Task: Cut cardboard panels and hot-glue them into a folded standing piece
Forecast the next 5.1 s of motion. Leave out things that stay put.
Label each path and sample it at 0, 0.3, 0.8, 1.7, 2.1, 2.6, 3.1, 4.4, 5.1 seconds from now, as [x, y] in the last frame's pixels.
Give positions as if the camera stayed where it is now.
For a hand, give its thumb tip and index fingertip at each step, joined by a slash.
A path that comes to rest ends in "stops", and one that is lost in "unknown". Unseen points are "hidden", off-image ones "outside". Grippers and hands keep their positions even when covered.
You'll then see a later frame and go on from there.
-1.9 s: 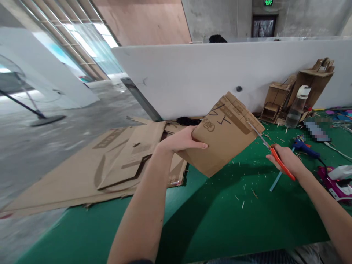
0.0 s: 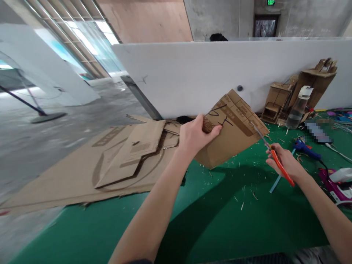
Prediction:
brown cardboard panel with black markings: [227, 131] [229, 131] [229, 134] [232, 132] [234, 132] [234, 133] [235, 135] [231, 145] [230, 148]
left hand: [217, 127]/[205, 127] [218, 127]/[207, 127] [222, 128]/[209, 128] [229, 112]/[221, 119] [231, 113]/[221, 120] [232, 113]/[222, 121] [235, 114]/[224, 122] [237, 118]/[226, 125] [239, 121]/[227, 128]
right hand: [267, 160]/[269, 150] [266, 157]/[270, 153] [266, 161]/[268, 152] [267, 161]/[270, 151] [269, 155]/[273, 153] [269, 160]/[272, 153] [269, 155]/[274, 156] [265, 157]/[269, 161] [264, 161]/[269, 165]

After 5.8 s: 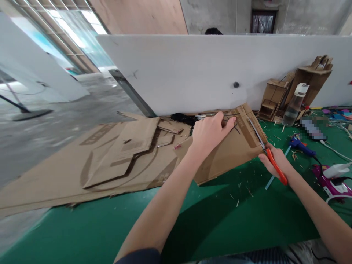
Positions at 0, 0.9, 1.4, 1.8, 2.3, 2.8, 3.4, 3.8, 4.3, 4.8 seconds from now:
brown cardboard panel with black markings: [223, 147] [223, 148] [223, 148] [222, 150] [223, 150] [223, 155] [221, 157] [225, 160] [225, 161] [222, 159]
left hand: [233, 119]/[221, 126] [234, 121]/[222, 126] [235, 122]/[223, 126] [237, 123]/[225, 126] [237, 122]/[225, 128] [239, 127]/[227, 130] [237, 126]/[225, 131] [242, 128]/[229, 134] [241, 128]/[229, 135] [240, 127]/[227, 133]
right hand: [258, 155]/[264, 156] [257, 155]/[267, 164] [259, 156]/[269, 165] [260, 153]/[271, 164] [260, 151]/[271, 163] [258, 156]/[268, 164] [258, 150]/[268, 163] [262, 152]/[273, 162] [260, 150]/[272, 161] [258, 149]/[268, 162]

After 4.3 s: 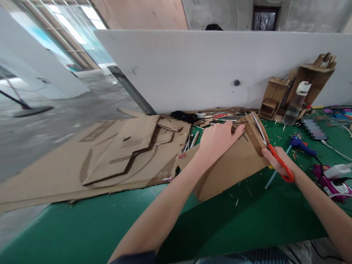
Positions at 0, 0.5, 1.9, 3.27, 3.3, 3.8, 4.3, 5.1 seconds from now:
brown cardboard panel with black markings: [224, 160] [222, 158] [219, 155] [219, 159] [219, 160] [217, 157] [216, 156] [220, 150]
scissors with orange and yellow handles: [269, 147] [266, 147] [258, 145] [262, 144] [262, 145] [259, 143] [259, 147] [265, 144]
left hand: [241, 126]/[229, 134] [240, 126]/[226, 131] [236, 126]/[223, 132] [241, 131]/[228, 134] [241, 131]/[228, 135] [240, 130]/[227, 134] [243, 138]/[231, 134] [222, 136]/[208, 135]
right hand: [260, 149]/[272, 160] [258, 148]/[268, 161] [247, 147]/[256, 157] [253, 149]/[261, 158] [253, 149]/[262, 158] [252, 144]/[261, 157] [245, 156]/[243, 155] [250, 151]/[247, 146]

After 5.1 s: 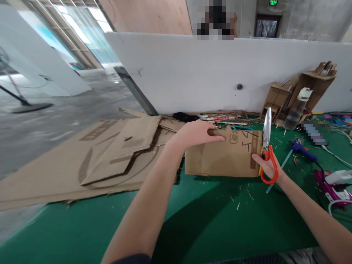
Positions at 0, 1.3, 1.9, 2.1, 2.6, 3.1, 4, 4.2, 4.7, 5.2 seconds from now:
brown cardboard panel with black markings: [223, 153] [223, 109] [213, 100] [212, 100] [208, 99] [202, 97] [206, 100] [205, 101] [201, 98] [205, 100]
scissors with orange and yellow handles: [267, 148] [273, 143] [266, 145] [266, 146] stops
left hand: [225, 139]/[211, 138] [220, 119]/[216, 115] [210, 114]/[207, 109] [208, 113]/[205, 108] [205, 110]/[201, 104] [202, 109]/[198, 103] [203, 111]/[199, 105] [203, 111]/[199, 104] [199, 109]/[194, 104] [203, 110]/[198, 105]
right hand: [253, 154]/[249, 149] [257, 148]/[259, 150] [257, 152]/[258, 149] [257, 153]/[258, 150] [258, 154]/[259, 154] [259, 155]/[260, 154] [257, 156]/[259, 156] [256, 156]/[260, 153] [257, 156]/[260, 155] [256, 155]/[260, 156]

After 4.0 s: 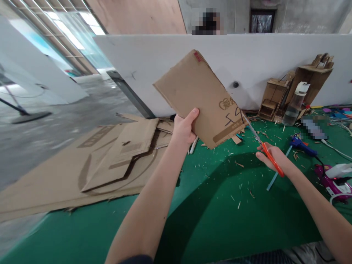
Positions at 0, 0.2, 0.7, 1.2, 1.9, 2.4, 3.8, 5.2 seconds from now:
brown cardboard panel with black markings: [201, 100] [200, 100] [197, 97] [201, 100] [201, 100] [205, 101] [208, 103] [211, 104]
left hand: [199, 110]/[195, 105] [199, 110]/[195, 104] [194, 108]/[189, 104] [198, 110]/[193, 105] [199, 111]/[195, 106] [202, 113]/[198, 107] [206, 114]/[202, 108] [212, 116]/[208, 109]
right hand: [257, 154]/[259, 153] [256, 153]/[260, 150] [256, 153]/[259, 152] [255, 153]/[260, 154] [254, 153]/[262, 157] [257, 149]/[265, 156] stops

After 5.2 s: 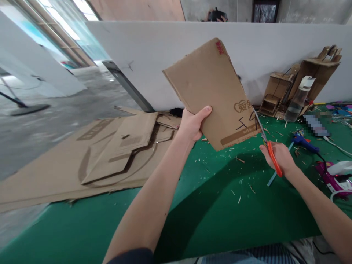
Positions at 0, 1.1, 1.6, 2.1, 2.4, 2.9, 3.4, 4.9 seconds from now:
brown cardboard panel with black markings: [212, 95] [225, 175] [229, 172] stops
scissors with orange and yellow handles: [268, 144] [276, 135] [271, 136] [274, 134] [273, 134] [265, 140] [265, 138] [279, 134]
narrow cardboard offcut strip: [239, 132] [239, 132] [234, 120] [229, 115] [227, 113] stops
teal-handled pliers: hidden [248, 119] [248, 119] [248, 119] [248, 119] [244, 116] [233, 135] [259, 124]
left hand: [212, 109]/[208, 102] [228, 155]/[228, 144] [243, 134]/[238, 130] [222, 117]/[227, 113] [245, 123]/[238, 121] [236, 119]/[235, 113] [223, 137]/[224, 142] [259, 123]/[254, 123]
right hand: [260, 145]/[266, 154] [267, 137]/[264, 140] [262, 137]/[265, 145] [265, 135]/[266, 144] [265, 135]/[265, 144] [258, 142]/[263, 147] [257, 142]/[263, 147] [273, 133]/[265, 141]

